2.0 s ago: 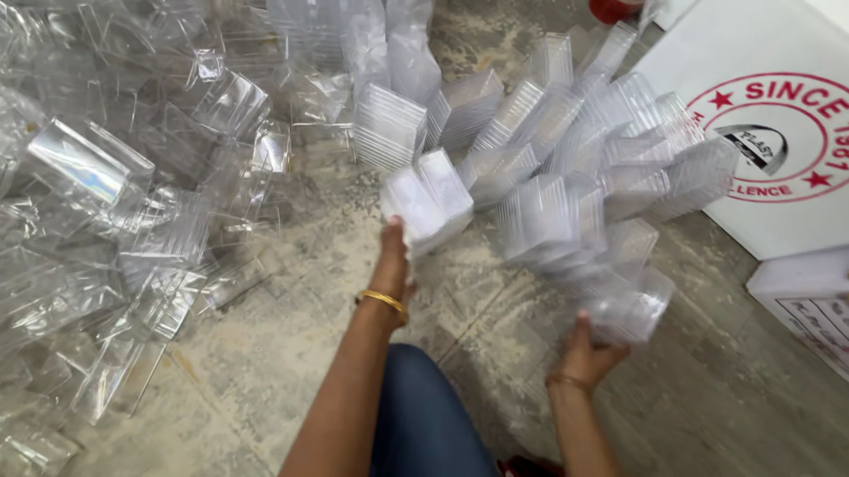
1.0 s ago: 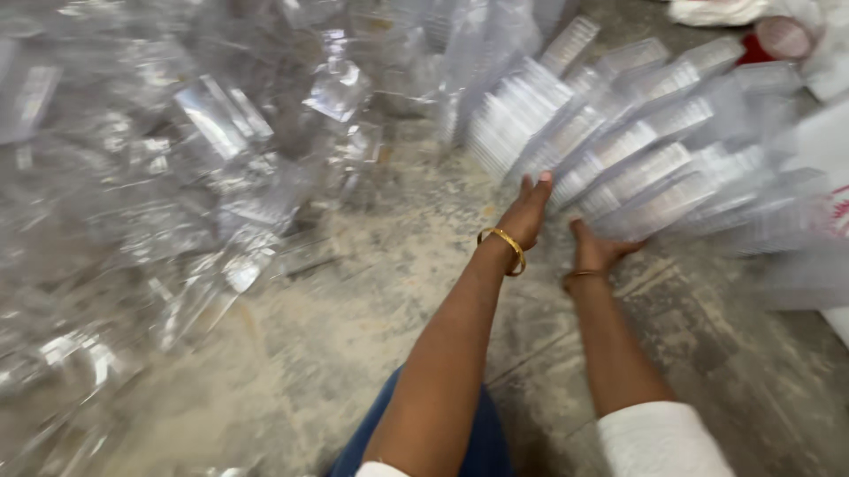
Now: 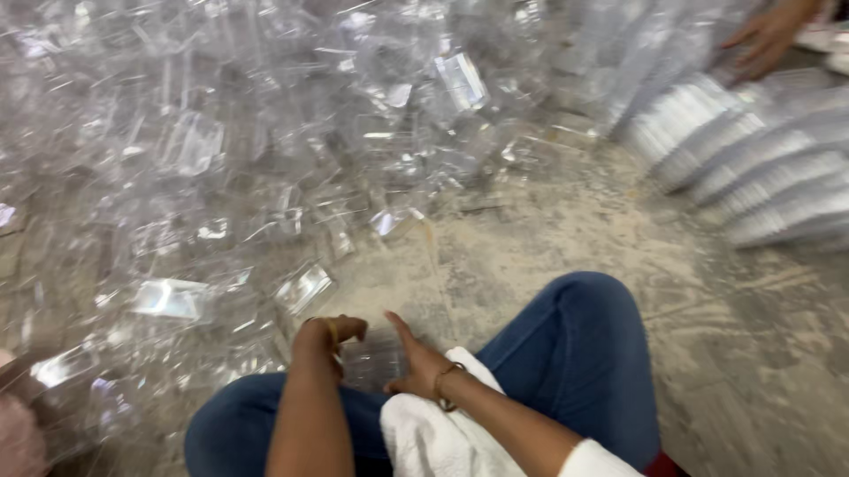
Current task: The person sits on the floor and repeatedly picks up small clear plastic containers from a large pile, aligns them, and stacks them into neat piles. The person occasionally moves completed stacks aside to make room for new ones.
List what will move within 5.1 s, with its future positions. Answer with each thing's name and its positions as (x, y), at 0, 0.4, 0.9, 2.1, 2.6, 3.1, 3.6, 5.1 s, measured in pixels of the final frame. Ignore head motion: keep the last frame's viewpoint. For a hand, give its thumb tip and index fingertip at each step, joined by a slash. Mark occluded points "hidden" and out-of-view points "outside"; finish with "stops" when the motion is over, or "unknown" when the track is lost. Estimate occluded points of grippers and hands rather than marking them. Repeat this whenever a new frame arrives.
short stack of clear plastic containers: (373, 364) outside hidden hidden hidden hidden hidden hidden
left hand: (376, 351)/(361, 342) (444, 249)/(427, 242) (391, 304)/(378, 293) unknown
right hand: (382, 393)/(385, 308) outside (715, 385)/(714, 373) (362, 224)/(361, 229) (583, 12)/outside (508, 94)/(529, 79) (471, 144)/(498, 95) (495, 185)/(488, 183)

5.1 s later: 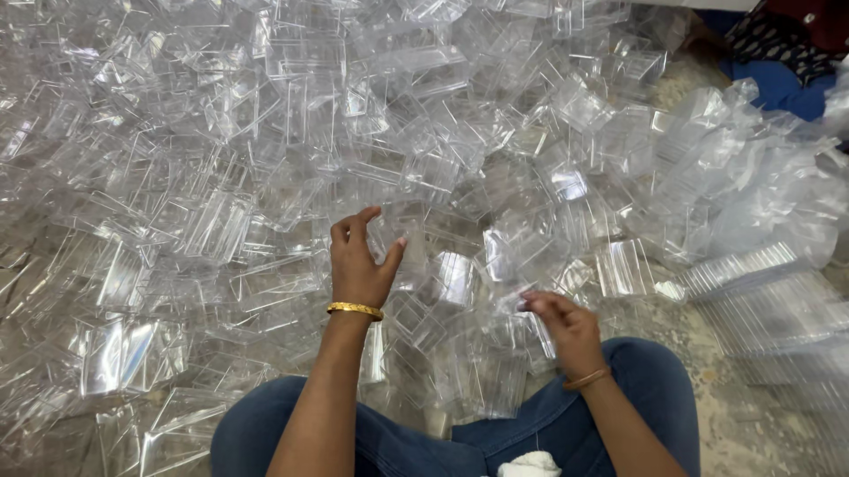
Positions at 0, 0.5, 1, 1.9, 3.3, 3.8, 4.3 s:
white cloth: (529, 466) (529, 466) (529, 466) (529, 466) (529, 466) (472, 466) outside
small clear plastic container: (517, 294) (523, 273) (532, 258) (495, 281) outside (728, 320) (776, 312)
small clear plastic container: (385, 232) (399, 221) (414, 196) (446, 276) hidden hidden hidden
left hand: (400, 245)/(376, 209) (423, 249)/(391, 215) (426, 222)/(397, 187) (434, 269)/(435, 253) unknown
right hand: (542, 307)/(533, 300) (566, 292)/(540, 302) (543, 290)/(540, 266) (527, 315)/(512, 293) outside (729, 372)/(708, 353) (758, 361)/(745, 356)

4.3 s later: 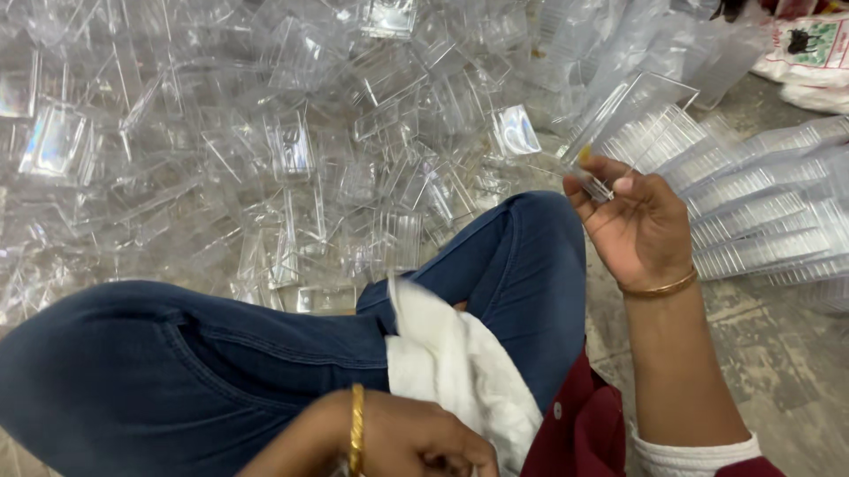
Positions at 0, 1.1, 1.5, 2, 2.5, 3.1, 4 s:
small clear plastic container: (630, 133) (459, 132) (407, 162) hidden hidden hidden hidden
bunch of nested clear plastic containers: hidden hidden hidden (340, 125) (269, 168) (341, 171) (303, 171)
left hand: (439, 469)/(475, 468) (406, 156)/(409, 137) (377, 157)/(389, 142) (351, 142)/(327, 107) (240, 145)/(239, 133) (323, 157)/(304, 146) (278, 158)/(270, 143)
right hand: (623, 183)/(611, 180) (474, 167)/(451, 152) (421, 196)/(394, 184) (433, 182)/(433, 164) (411, 196)/(415, 185) (454, 158)/(449, 137) (414, 163)/(393, 132)

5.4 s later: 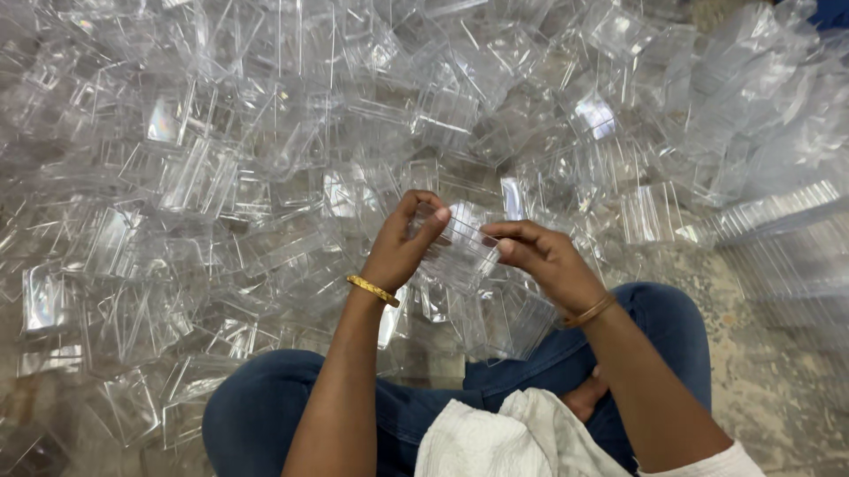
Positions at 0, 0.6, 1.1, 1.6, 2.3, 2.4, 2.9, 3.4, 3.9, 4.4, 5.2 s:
bunch of nested clear plastic containers: (459, 249) (469, 267) (392, 227) (403, 230) (417, 225) (403, 221) (408, 222) (429, 229) (433, 231) (458, 251) (453, 256)
left hand: (451, 216)/(448, 204) (469, 281)/(462, 208) (390, 210)/(372, 182) (403, 215)/(386, 184) (423, 203)/(407, 176) (410, 197)/(395, 173) (402, 198)/(388, 174) (435, 209)/(418, 179) (440, 214)/(423, 184) (441, 218)/(431, 199) (460, 234)/(436, 172)
right hand: (498, 248)/(485, 229) (516, 291)/(513, 253) (461, 350)/(457, 309) (447, 386)/(443, 363) (439, 368)/(434, 333) (475, 329)/(463, 306) (454, 388)/(461, 347) (428, 378)/(450, 353) (447, 373)/(439, 358) (515, 290)/(506, 274) (501, 225)/(495, 212)

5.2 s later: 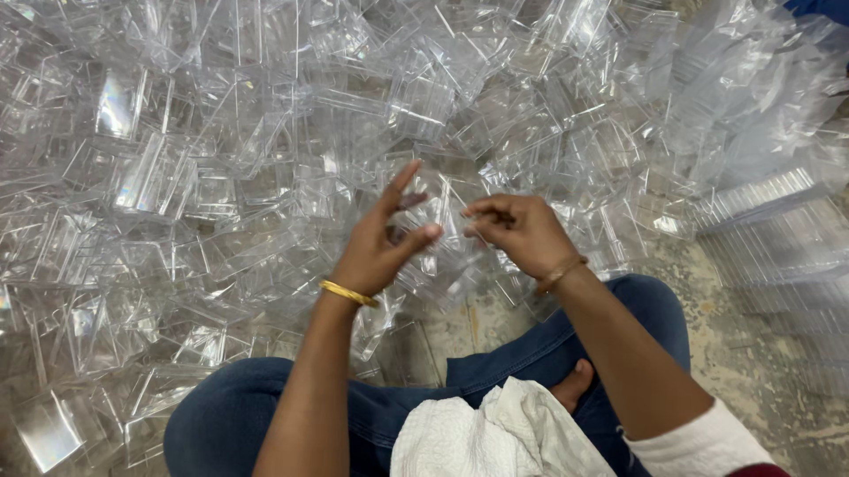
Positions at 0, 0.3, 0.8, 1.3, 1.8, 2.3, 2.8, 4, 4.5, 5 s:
bunch of nested clear plastic containers: (435, 252) (419, 262) (358, 237) (437, 273) (428, 259) (426, 248) (402, 241) (392, 256) (375, 205) (444, 233)
left hand: (441, 229)/(415, 165) (400, 211)/(401, 171) (331, 191)/(331, 189) (431, 227)/(427, 187) (409, 203)/(414, 214) (411, 201)/(404, 161) (378, 186)/(378, 193) (365, 199)/(368, 205) (317, 186)/(321, 192) (391, 203)/(391, 213)
right hand: (483, 219)/(477, 205) (450, 230)/(440, 218) (423, 302)/(417, 292) (471, 206)/(451, 214) (474, 211)/(468, 181) (481, 210)/(467, 183) (453, 246)/(445, 225) (460, 296)/(447, 261) (469, 297)/(462, 253) (497, 284)/(478, 245)

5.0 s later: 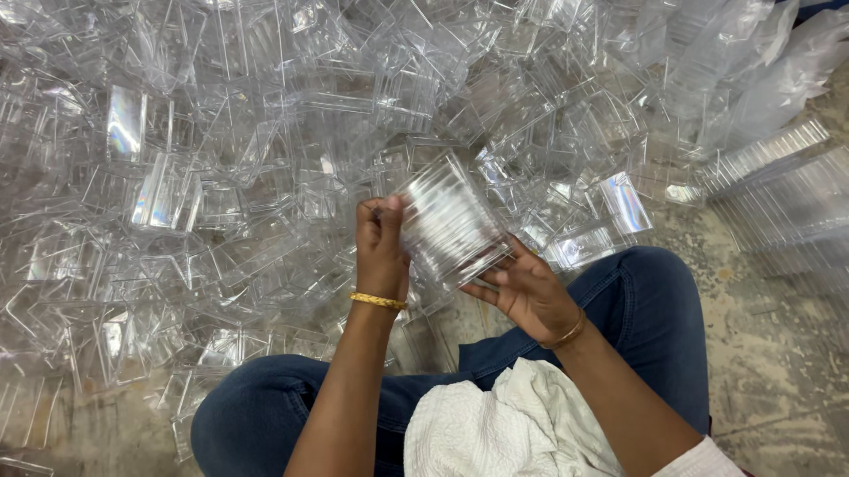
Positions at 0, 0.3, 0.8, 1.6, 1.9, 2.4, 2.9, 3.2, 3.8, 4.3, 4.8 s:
bunch of nested clear plastic containers: (448, 223) (484, 255) (511, 232) (517, 228) (542, 226) (506, 217) (526, 193) (552, 192) (567, 196) (498, 218) (457, 216)
left hand: (393, 198)/(395, 208) (451, 232)/(449, 216) (421, 264)/(406, 233) (424, 239)/(405, 216) (373, 241)/(362, 211) (403, 223)/(377, 190) (450, 237)/(448, 226) (434, 268)/(436, 233) (450, 256)/(460, 218) (396, 210)/(422, 190) (383, 212)/(423, 200)
right hand: (505, 268)/(484, 231) (501, 273)/(496, 238) (515, 271)/(524, 234) (519, 259)/(540, 226) (543, 252)/(553, 227) (508, 254)/(515, 234) (525, 221)/(540, 211) (555, 226)/(573, 203) (561, 228)/(588, 201) (500, 252)/(509, 230) (525, 263)/(547, 225)

